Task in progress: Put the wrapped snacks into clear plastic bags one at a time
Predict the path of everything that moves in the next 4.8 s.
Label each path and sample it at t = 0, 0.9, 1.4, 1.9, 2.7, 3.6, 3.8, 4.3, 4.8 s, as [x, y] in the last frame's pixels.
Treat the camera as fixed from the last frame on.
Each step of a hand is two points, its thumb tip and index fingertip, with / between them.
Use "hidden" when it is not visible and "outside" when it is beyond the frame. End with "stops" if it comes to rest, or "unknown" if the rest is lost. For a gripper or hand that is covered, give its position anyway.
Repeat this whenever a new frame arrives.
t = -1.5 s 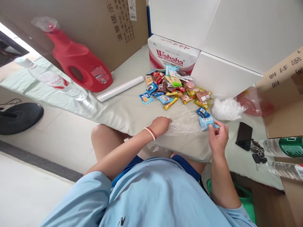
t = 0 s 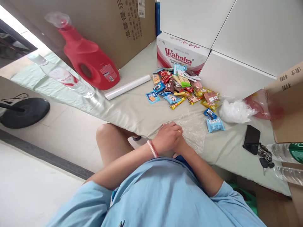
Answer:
green and cream wafer packet: [182, 80] [180, 81] [183, 126] [183, 125] [183, 127] [184, 127] [185, 128] [181, 126] [183, 127]
clear plastic bag: [190, 131] [190, 131] [190, 131] [190, 131] [190, 131] [182, 123] [187, 126] [182, 126] [182, 126]
left hand: [176, 131]/[179, 130] [172, 128]/[172, 117] [172, 128]/[172, 117] [173, 130]/[172, 117] [166, 132]/[168, 118] [162, 113]/[162, 110] [175, 124]/[179, 121] [175, 127]/[178, 129] [174, 122]/[174, 122]
right hand: [165, 138]/[162, 129] [182, 86]/[183, 77] [190, 123]/[193, 125] [183, 129]/[180, 120] [185, 136]/[183, 123] [200, 117]/[199, 114] [188, 114]/[189, 108] [186, 130]/[178, 125] [186, 134]/[178, 129]

